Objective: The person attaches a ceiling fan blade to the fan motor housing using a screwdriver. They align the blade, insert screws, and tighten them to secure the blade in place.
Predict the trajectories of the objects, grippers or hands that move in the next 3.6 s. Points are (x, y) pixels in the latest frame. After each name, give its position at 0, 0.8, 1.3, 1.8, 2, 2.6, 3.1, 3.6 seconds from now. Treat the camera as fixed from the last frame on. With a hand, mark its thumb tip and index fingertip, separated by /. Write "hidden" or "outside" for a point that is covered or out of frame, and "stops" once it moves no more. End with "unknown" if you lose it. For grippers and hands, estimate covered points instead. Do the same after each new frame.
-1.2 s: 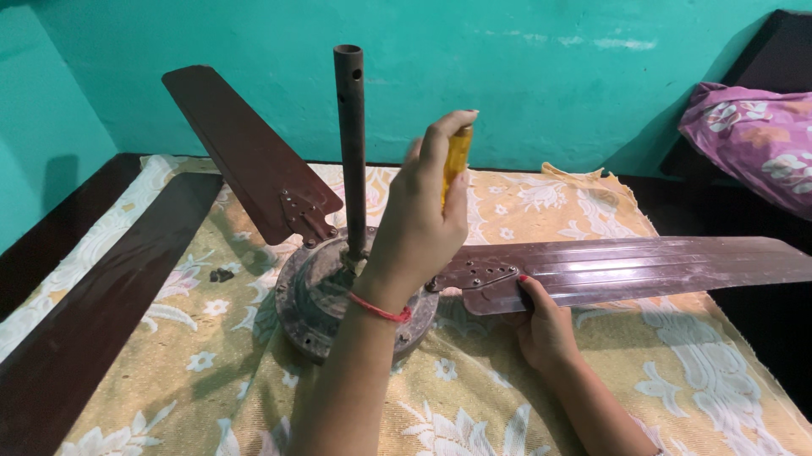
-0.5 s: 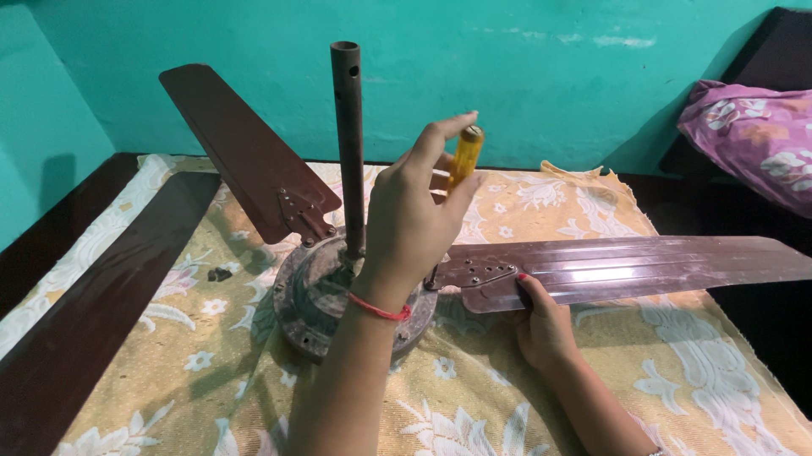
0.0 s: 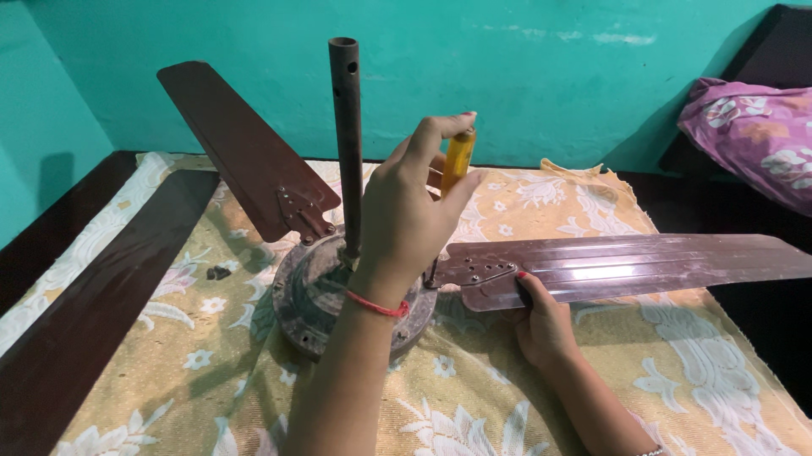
left hand: (482, 170)/(469, 111) (478, 171)/(478, 99) (473, 164)/(478, 96) (474, 170)/(470, 105) (470, 165)/(461, 99) stops

